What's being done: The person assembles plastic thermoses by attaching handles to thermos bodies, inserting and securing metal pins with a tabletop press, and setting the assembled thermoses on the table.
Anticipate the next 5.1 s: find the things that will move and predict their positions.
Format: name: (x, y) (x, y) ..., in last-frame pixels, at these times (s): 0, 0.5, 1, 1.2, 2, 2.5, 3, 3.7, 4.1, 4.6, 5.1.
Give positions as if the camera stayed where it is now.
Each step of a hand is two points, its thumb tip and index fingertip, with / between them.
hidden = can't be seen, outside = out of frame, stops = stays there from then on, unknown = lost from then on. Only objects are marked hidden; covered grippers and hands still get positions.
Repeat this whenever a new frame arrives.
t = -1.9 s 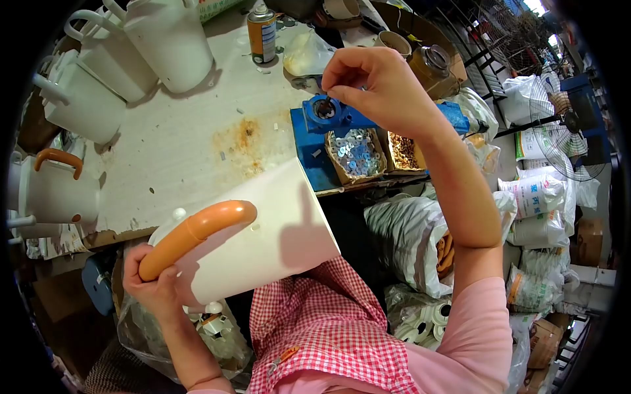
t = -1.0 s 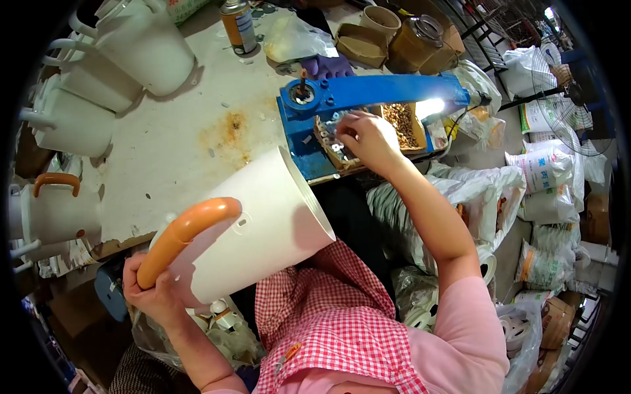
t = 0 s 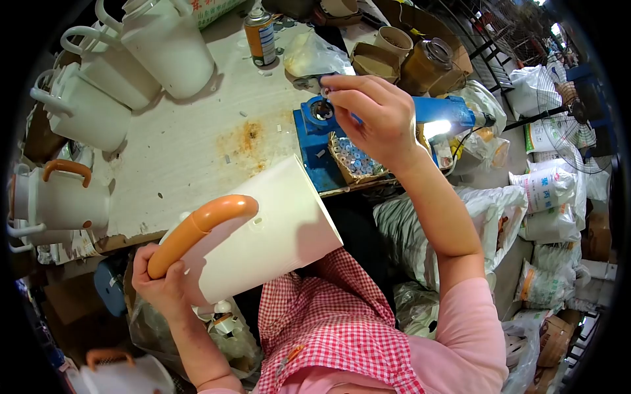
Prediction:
white thermos with orange handle: (254, 231) (252, 135) (297, 109) (294, 113) (325, 133) (331, 140) (326, 150) (346, 143) (345, 139) (328, 150) (374, 274)
left hand: (175, 258)/(161, 251) (159, 134)/(138, 131) (219, 99)/(192, 95) (225, 90)/(200, 86) (322, 69)/(305, 71) (323, 78)/(302, 78) (316, 61)/(299, 67) (317, 83)/(295, 82) (313, 87)/(289, 84) (251, 96)/(261, 67) (322, 301)/(301, 256)
right hand: (341, 100)/(341, 98) (331, 131)/(317, 112) (360, 122)/(347, 107) (362, 118)/(347, 106) (366, 112)/(344, 107) (362, 111)/(345, 110) (358, 116)/(343, 110) (357, 121)/(343, 119) (357, 121)/(345, 120) (381, 127)/(373, 117) (474, 300)/(464, 300)

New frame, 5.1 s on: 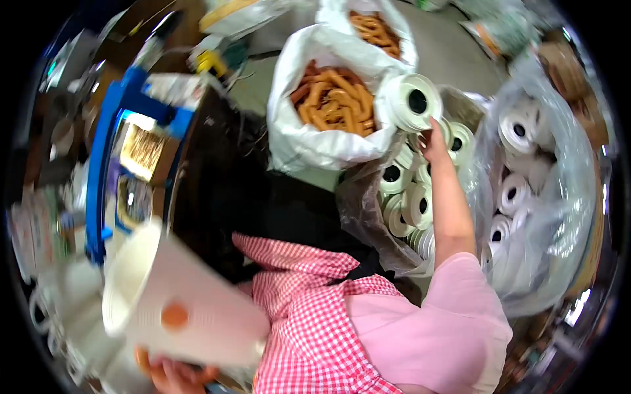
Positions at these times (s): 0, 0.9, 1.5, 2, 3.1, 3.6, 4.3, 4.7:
white thermos with orange handle: (182, 300) (208, 305) (209, 293) (184, 370) (106, 317) hidden hidden hidden
round white thermos base cap: (412, 101) (188, 223) (180, 223) (137, 299) hidden hidden hidden hidden
left hand: (159, 355)/(139, 339) (232, 333)/(208, 314) (240, 324)/(203, 309) (217, 390)/(193, 383) (226, 270)/(225, 267) (256, 191)/(254, 193) (250, 169)/(244, 170) (255, 175)/(240, 175)
right hand: (430, 116)/(422, 125) (216, 279)/(178, 234) (166, 251)/(167, 228) (186, 147)/(186, 160) (263, 205)/(267, 191) (280, 200)/(288, 168) (294, 207)/(302, 183) (291, 206)/(301, 181)

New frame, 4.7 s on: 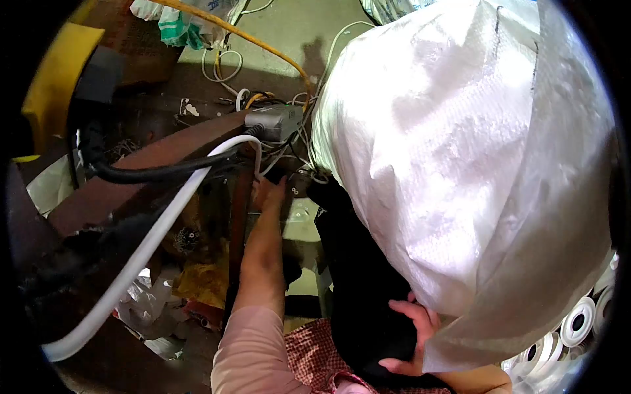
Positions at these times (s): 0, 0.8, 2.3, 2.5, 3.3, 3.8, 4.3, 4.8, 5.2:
small black device: hidden hidden (310, 188) (306, 187) (318, 185) (301, 193) (275, 175) hidden hidden
left hand: (284, 177)/(260, 174) (278, 183)/(261, 188) (314, 192)/(299, 183) (310, 193)/(292, 182) (308, 181)/(310, 178) (302, 193)/(292, 180) (287, 172)/(261, 185) (291, 195)/(271, 203) (342, 307)/(326, 296)
right hand: (379, 364)/(398, 307) (370, 356)/(382, 301) (327, 189)/(321, 178) (325, 188)/(319, 180) (315, 180)/(322, 187) (298, 195)/(303, 189) (311, 194)/(316, 177) (320, 199)/(323, 188) (350, 207)/(346, 203)

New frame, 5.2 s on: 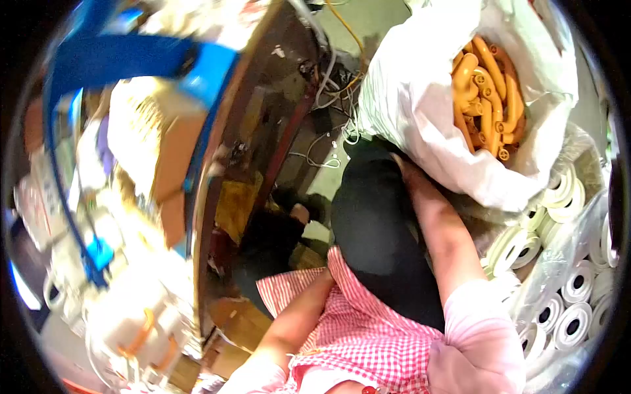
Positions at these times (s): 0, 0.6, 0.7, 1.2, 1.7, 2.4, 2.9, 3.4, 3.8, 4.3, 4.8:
white thermos with orange handle: (128, 320) (128, 320) (128, 320) (128, 320) (121, 322) (119, 302) stops
white thermos body: hidden (83, 252) (83, 252) (83, 252) (83, 252) (83, 252) (73, 248) outside (281, 322) (295, 304) (298, 314)
left hand: (351, 233)/(339, 226) (336, 244)/(329, 231) (332, 241)/(326, 228) (329, 239)/(323, 228) (129, 345)/(137, 356) (174, 327)/(167, 333) (178, 312)/(168, 313) outside outside (282, 383)/(248, 381) (242, 383)/(214, 368)
right hand: (378, 141)/(375, 147) (366, 257)/(381, 220) (358, 257)/(371, 216) (255, 341)/(221, 324) unknown

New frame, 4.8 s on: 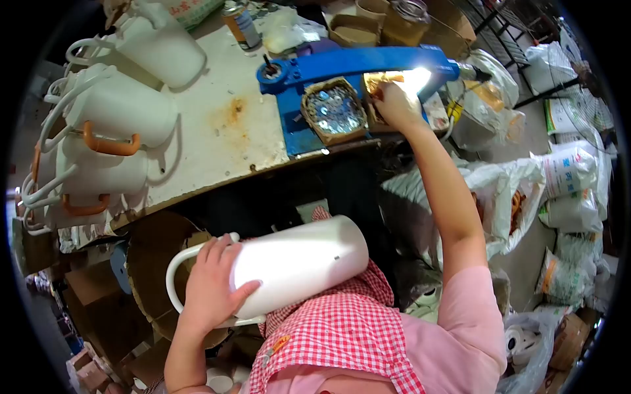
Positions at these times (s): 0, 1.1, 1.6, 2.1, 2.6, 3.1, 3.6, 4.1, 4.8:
white thermos body: (291, 266) (292, 270) (297, 267) (296, 267) (296, 267) (295, 270) (297, 268) (287, 263) (226, 214)
small brass pin: hidden (349, 168) (289, 60) (265, 52) stops
small silver washer: hidden hidden hidden hidden hidden (321, 107) (264, 53) stops
left hand: (249, 281)/(234, 247) (223, 266)/(217, 250) (222, 250)/(221, 242) (219, 248)/(217, 240) (219, 250)/(218, 241) (220, 257)/(218, 249) (221, 254)/(219, 246) (204, 270)/(204, 262) (158, 268)/(157, 249)
right hand: (375, 99)/(378, 96) (351, 163)/(348, 158) (296, 65)/(296, 56) (264, 54)/(262, 42) (325, 114)/(320, 107) (326, 111)/(328, 109) (272, 55)/(268, 53) (320, 195)/(325, 193) (239, 192)/(237, 176)

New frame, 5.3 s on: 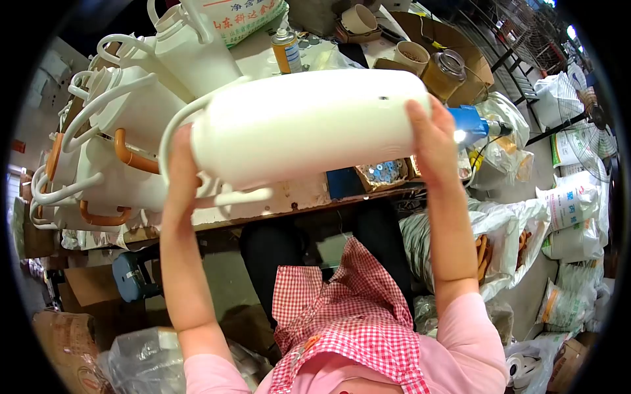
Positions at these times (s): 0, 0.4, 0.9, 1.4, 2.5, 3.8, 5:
white thermos body: (311, 126) (360, 113) (371, 117) (374, 118) (337, 118) (356, 134) (343, 142)
orange plastic handle: hidden hidden hidden hidden (479, 250) (411, 125) (400, 111)
left hand: (184, 129)/(203, 126) (256, 101)/(268, 103) (271, 109)/(279, 112) (275, 104)/(288, 116) (263, 114)/(264, 109) (276, 115)/(287, 112) (279, 113)/(289, 111)
right hand: (409, 99)/(398, 91) (456, 106)/(447, 96) (463, 107)/(454, 99) (460, 101)/(451, 97) (476, 250)/(481, 240) (341, 90)/(350, 100) (341, 83)/(346, 84)

